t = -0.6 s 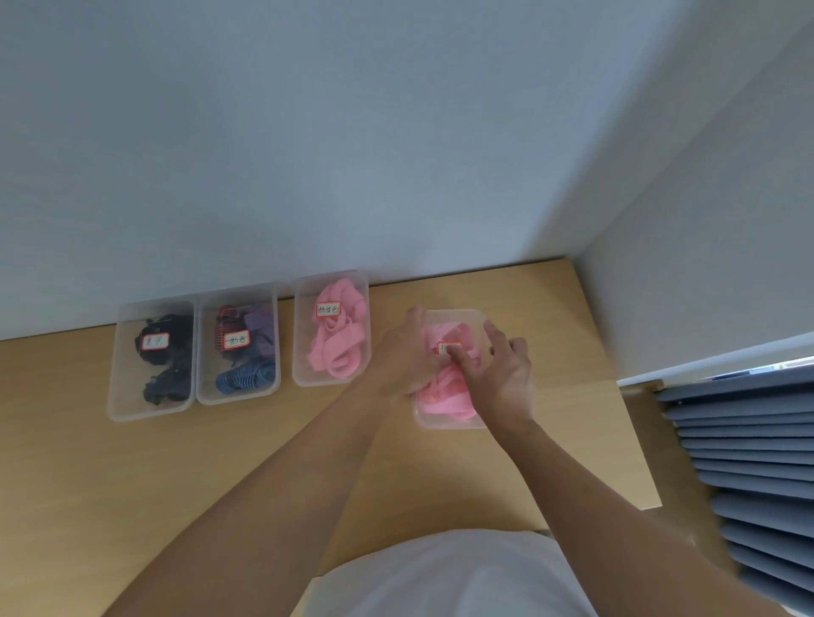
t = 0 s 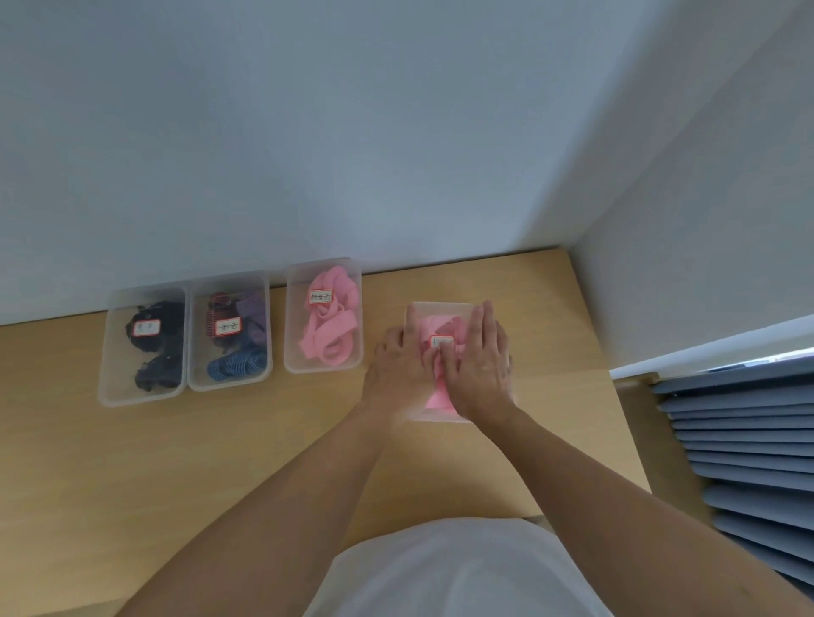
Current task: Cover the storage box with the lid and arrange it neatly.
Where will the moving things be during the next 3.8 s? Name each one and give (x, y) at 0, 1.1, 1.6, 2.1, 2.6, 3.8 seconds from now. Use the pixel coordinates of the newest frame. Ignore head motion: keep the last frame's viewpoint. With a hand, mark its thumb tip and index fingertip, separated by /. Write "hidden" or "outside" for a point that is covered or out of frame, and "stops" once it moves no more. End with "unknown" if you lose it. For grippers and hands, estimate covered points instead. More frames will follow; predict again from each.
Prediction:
clear lidded storage box with pink bands: (446, 360) (434, 335) (433, 319) (423, 301) (419, 300) (437, 310)
left hand: (434, 345)/(409, 304) (450, 358)/(418, 313) (479, 362)/(423, 295) (474, 341)/(413, 276) (449, 334)/(408, 292) (401, 319)/(408, 342)
right hand: (449, 340)/(482, 306) (456, 304)/(466, 285) (460, 301)/(467, 315) (459, 330)/(466, 336) (454, 326)/(458, 333) (480, 337)/(481, 347)

